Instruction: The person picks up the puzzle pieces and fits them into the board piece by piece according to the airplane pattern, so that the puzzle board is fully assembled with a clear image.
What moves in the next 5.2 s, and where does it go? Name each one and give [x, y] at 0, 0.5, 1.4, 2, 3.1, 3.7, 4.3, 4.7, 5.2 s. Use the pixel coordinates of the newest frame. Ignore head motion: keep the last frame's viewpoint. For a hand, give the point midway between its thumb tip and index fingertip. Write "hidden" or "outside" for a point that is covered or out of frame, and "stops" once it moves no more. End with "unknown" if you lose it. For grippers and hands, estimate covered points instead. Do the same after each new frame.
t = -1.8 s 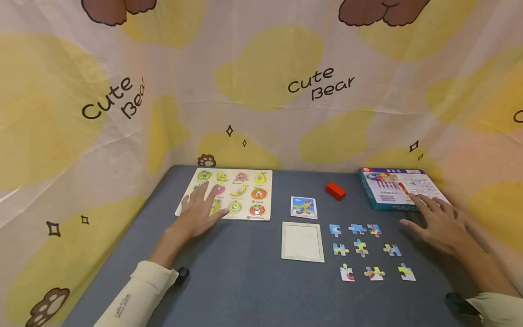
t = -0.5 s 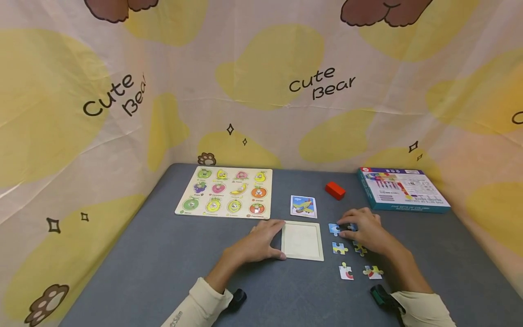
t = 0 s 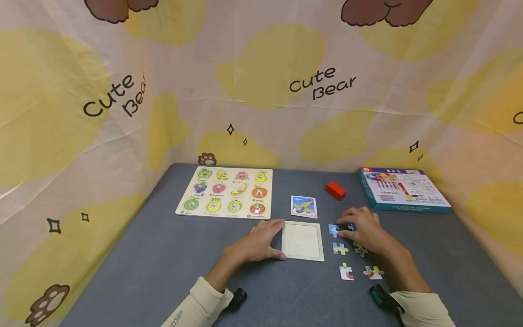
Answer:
blue sky corner puzzle piece: [334, 230] [335, 230] [308, 229] [291, 229] stops
right hand: [334, 232] [334, 233] [308, 232] [292, 231] [290, 231] [290, 230] [292, 228] [322, 224] [353, 227]

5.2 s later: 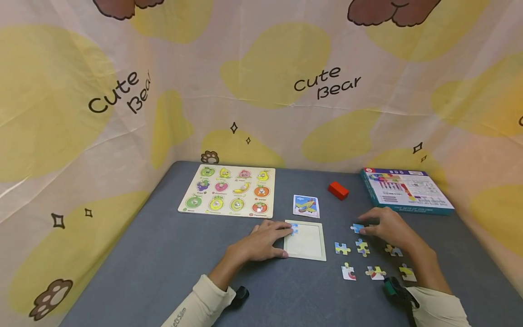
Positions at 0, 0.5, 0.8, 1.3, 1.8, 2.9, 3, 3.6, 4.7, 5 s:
blue sky edge puzzle piece: [359, 228] [359, 228] [358, 228] [358, 226] [345, 222] [304, 228] stops
right hand: [356, 228] [359, 231] [359, 231] [358, 231] [345, 227] [304, 232] [303, 231] [301, 232] [302, 229] [306, 229]

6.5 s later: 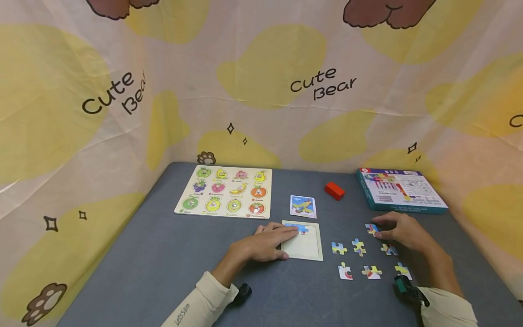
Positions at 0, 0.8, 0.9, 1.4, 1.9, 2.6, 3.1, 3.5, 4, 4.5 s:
blue and red corner puzzle piece: [373, 230] [373, 231] [373, 231] [370, 228] [348, 223] [318, 230] [312, 231] stops
right hand: [372, 230] [372, 233] [373, 234] [369, 232] [347, 227] [316, 234] [310, 234] [309, 232] [308, 232] [305, 233]

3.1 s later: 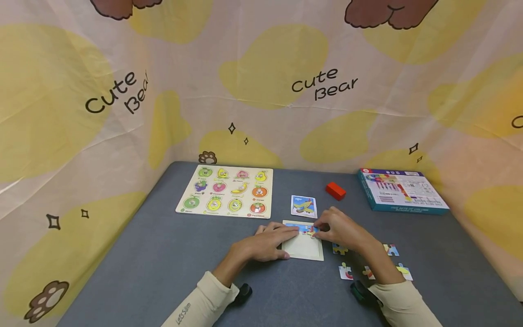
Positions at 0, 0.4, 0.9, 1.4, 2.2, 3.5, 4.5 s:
right hand: [311, 234] [310, 232] [308, 232] [306, 232] [307, 230] [332, 247] [338, 254]

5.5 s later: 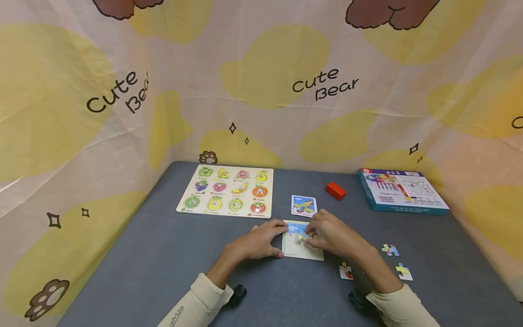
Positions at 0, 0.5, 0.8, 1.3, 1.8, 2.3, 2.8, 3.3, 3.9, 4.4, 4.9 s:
blue and yellow edge puzzle piece: [302, 239] [291, 240] stops
right hand: [304, 241] [292, 240] stops

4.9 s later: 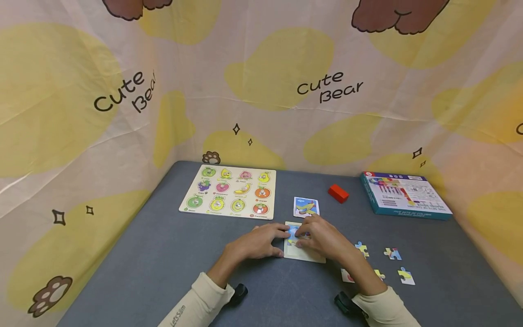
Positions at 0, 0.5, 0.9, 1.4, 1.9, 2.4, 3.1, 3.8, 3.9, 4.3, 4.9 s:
yellow and blue center puzzle piece: [361, 248] [361, 248] [361, 248] [361, 248] [361, 248] [361, 249] [362, 250] [360, 248] [357, 248] [337, 242] [310, 242]
right hand: [294, 243] [293, 243] [295, 241] [298, 239] [335, 242] [360, 254] [363, 256] [359, 255] [356, 254] [337, 247] [311, 243]

